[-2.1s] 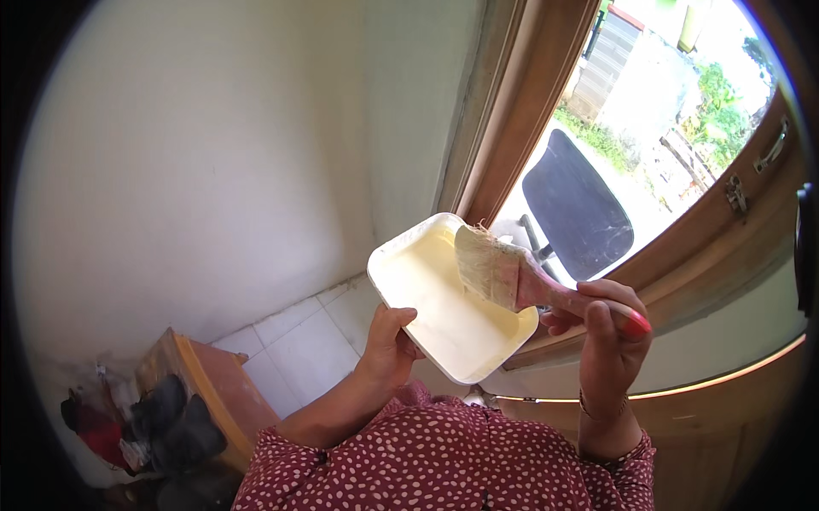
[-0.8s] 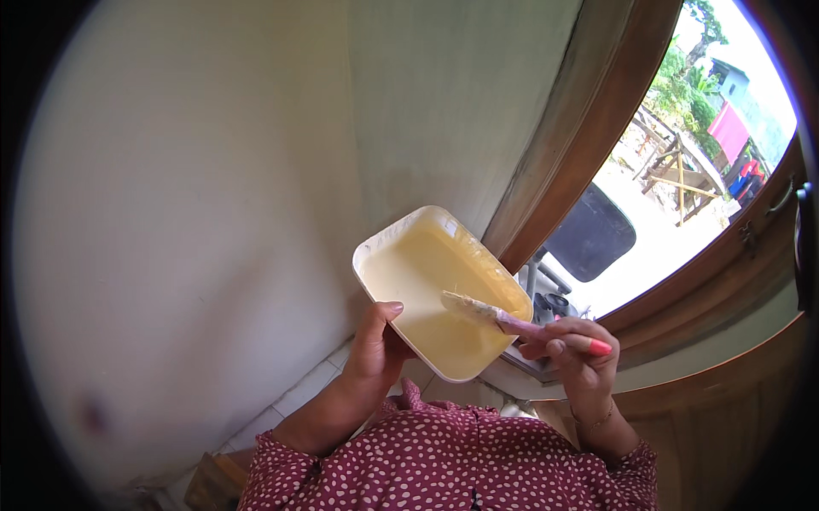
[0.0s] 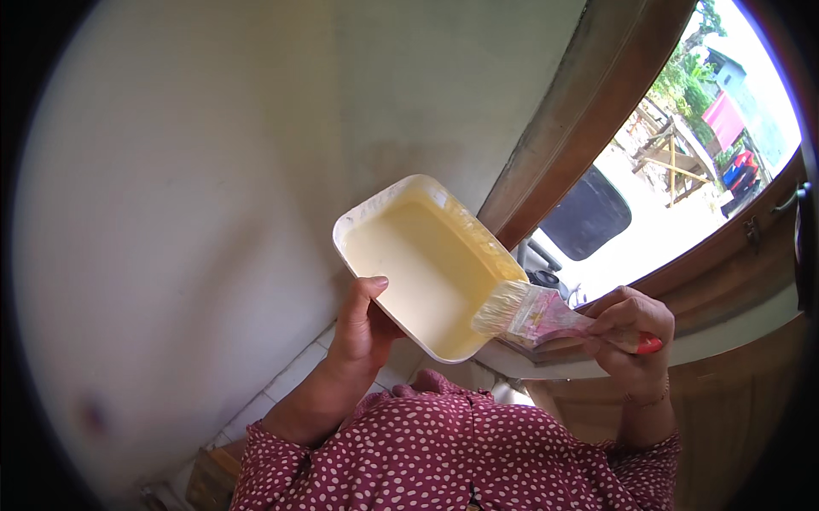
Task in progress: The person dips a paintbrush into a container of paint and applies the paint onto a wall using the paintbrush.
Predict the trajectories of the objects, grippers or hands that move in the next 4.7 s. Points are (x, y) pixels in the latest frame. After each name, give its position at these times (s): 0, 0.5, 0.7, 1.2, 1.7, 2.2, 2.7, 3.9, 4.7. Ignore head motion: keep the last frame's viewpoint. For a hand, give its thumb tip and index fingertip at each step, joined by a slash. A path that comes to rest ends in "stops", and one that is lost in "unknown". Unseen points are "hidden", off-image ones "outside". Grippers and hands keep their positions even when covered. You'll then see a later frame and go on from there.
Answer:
paintbrush with red-tipped handle: (561, 321) (575, 296) (533, 315) (564, 344) (545, 328) (581, 293) (553, 273) hidden hidden
right hand: (582, 343)/(595, 328) (605, 323)/(608, 308) (564, 358)/(556, 349) (602, 399)/(592, 385) (574, 375)/(567, 364) (619, 324)/(621, 312) (573, 298)/(576, 289) unknown

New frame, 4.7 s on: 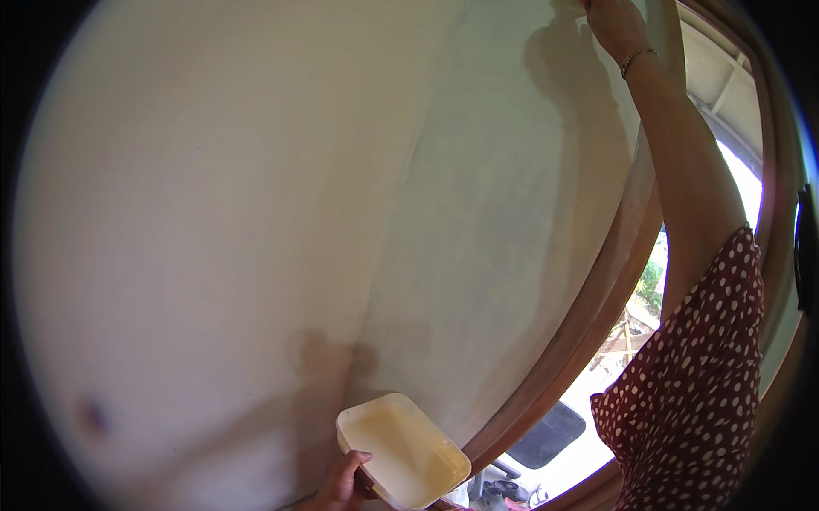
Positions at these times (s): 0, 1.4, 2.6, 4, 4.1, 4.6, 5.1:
white rectangular paint container: (403, 451) (407, 452) (402, 445) (426, 455) (425, 454) (425, 467) (422, 466)
paintbrush with red-tipped handle: (582, 4) (540, 185) hidden hidden (603, 108) (533, 354) (578, 314)
left hand: (360, 451)/(374, 454) (370, 457)/(384, 446) (367, 452)/(380, 442) (380, 458)/(398, 451) (375, 460)/(395, 450) (379, 470)/(400, 459) (373, 470)/(392, 456)
right hand: outside (555, 160)/(550, 160) outside (621, 46)/(622, 42) (606, 111)/(605, 102) (533, 349)/(539, 350) (656, 80)/(661, 79)

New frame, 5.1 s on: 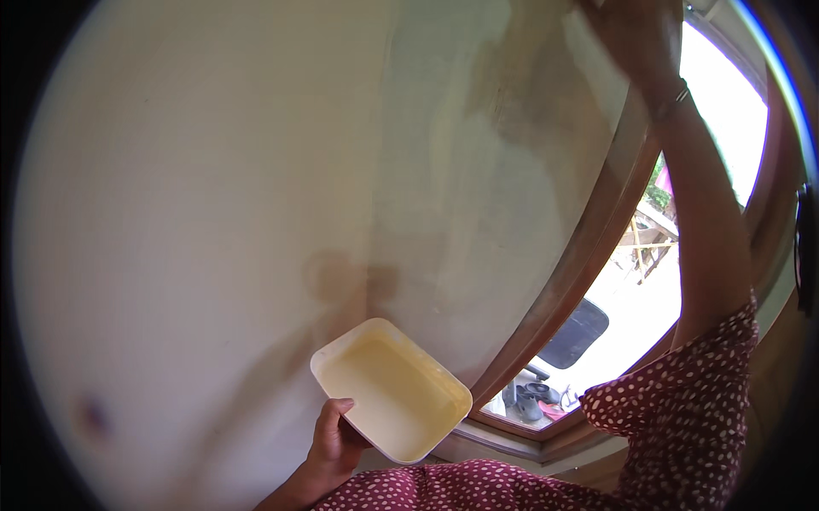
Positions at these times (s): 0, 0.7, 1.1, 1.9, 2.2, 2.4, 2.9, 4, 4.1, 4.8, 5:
paintbrush with red-tipped handle: (504, 241) (560, 173) (519, 249) (557, 115) (514, 90) (446, 175) (412, 149) (413, 100) (416, 134) (426, 288) (478, 179)
right hand: outside (569, 160)/(561, 148) (506, 282)/(499, 273) (568, 104)/(572, 100) (511, 59)/(513, 62) (437, 228)/(436, 193) (404, 135)/(413, 130) (405, 84)/(404, 75) (397, 26)/(395, 22) (418, 301)/(424, 289) (475, 164)/(478, 159)

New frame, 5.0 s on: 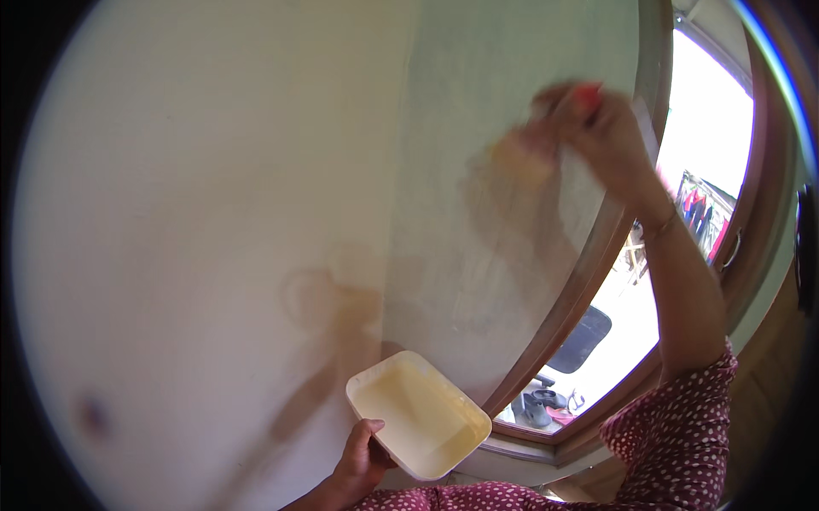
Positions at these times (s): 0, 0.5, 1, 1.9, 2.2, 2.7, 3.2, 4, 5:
white rectangular paint container: (417, 415) (418, 413) (408, 409) (401, 405) (394, 408) (401, 408) (399, 407) (411, 396) (417, 384)
paintbrush with red-tipped handle: (548, 133) (514, 261) (607, 134) (505, 372) (570, 213) (502, 331) (556, 251) (645, 8) hidden
left hand: (378, 421)/(400, 410) (380, 421)/(400, 405) (372, 421)/(386, 400) (364, 420)/(371, 393) (358, 424)/(364, 397) (366, 421)/(369, 394) (361, 420)/(367, 395) (370, 408)/(395, 393) (380, 405)/(401, 399)
right hand: (548, 113)/(544, 113) (509, 303)/(507, 286) (602, 114)/(595, 107) (506, 376)/(497, 367) (564, 220)/(559, 208) (490, 364)/(493, 349) (577, 86)/(574, 80) (636, 16)/(635, 2) unknown

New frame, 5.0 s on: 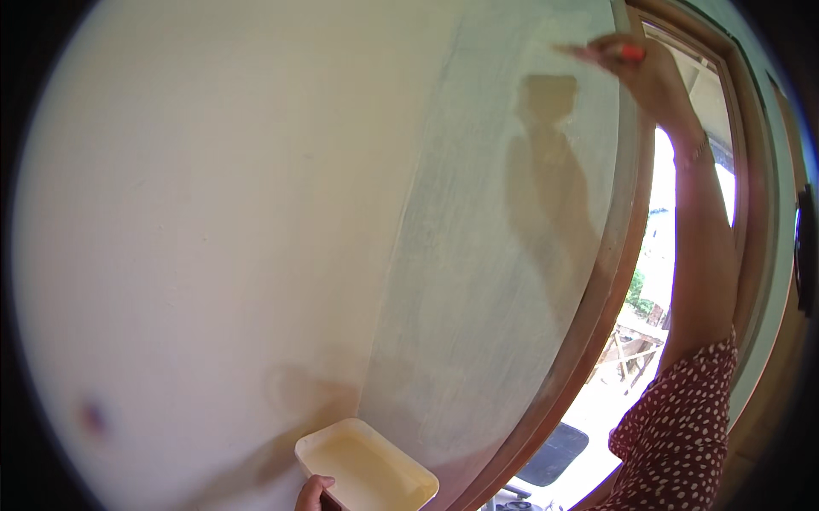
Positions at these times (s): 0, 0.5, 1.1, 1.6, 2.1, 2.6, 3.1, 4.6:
white rectangular paint container: (366, 469) (526, 479) (559, 390) (364, 383) (323, 397) (336, 395) (340, 396) (323, 357)
paintbrush with red-tipped handle: (596, 54) (664, 196) (626, 259) (453, 324) (451, 375) (371, 358) (355, 369) (393, 334)
left hand: (335, 480)/(354, 480) (503, 488)/(510, 488) (553, 388)/(548, 388) (344, 368)/(353, 373) (299, 378)/(312, 385) (314, 384)/(331, 393) (316, 386)/(337, 396) (290, 348)/(315, 361)
right hand: (593, 54)/(593, 51) (669, 204)/(660, 196) (628, 256)/(625, 252) (458, 331)/(455, 322) (434, 398)/(437, 393) (367, 357)/(376, 359) (354, 363)/(361, 368) (420, 312)/(416, 319)

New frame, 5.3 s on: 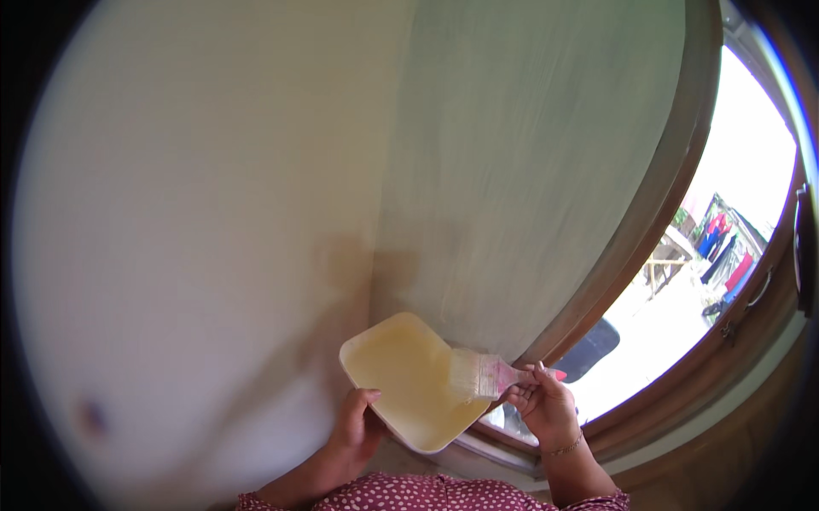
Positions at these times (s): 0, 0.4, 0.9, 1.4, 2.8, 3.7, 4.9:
white rectangular paint container: (416, 382) (429, 381) (426, 387) (415, 382) (417, 395) (413, 404) (411, 410)
paintbrush with red-tipped handle: (505, 376) (516, 367) (510, 371) (508, 368) hidden (646, 164) (515, 238)
left hand: (374, 390)/(393, 377) (390, 392)/(406, 379) (387, 399)/(403, 383) (373, 391)/(391, 372) (377, 401)/(396, 384) (373, 407)/(390, 389) (371, 415)/(390, 399)
right hand: (544, 365)/(529, 367) (550, 357)/(536, 360) (547, 355)/(531, 360) (544, 353)/(528, 357) (635, 78)/(643, 76) (651, 174)/(653, 165) (505, 270)/(498, 259)

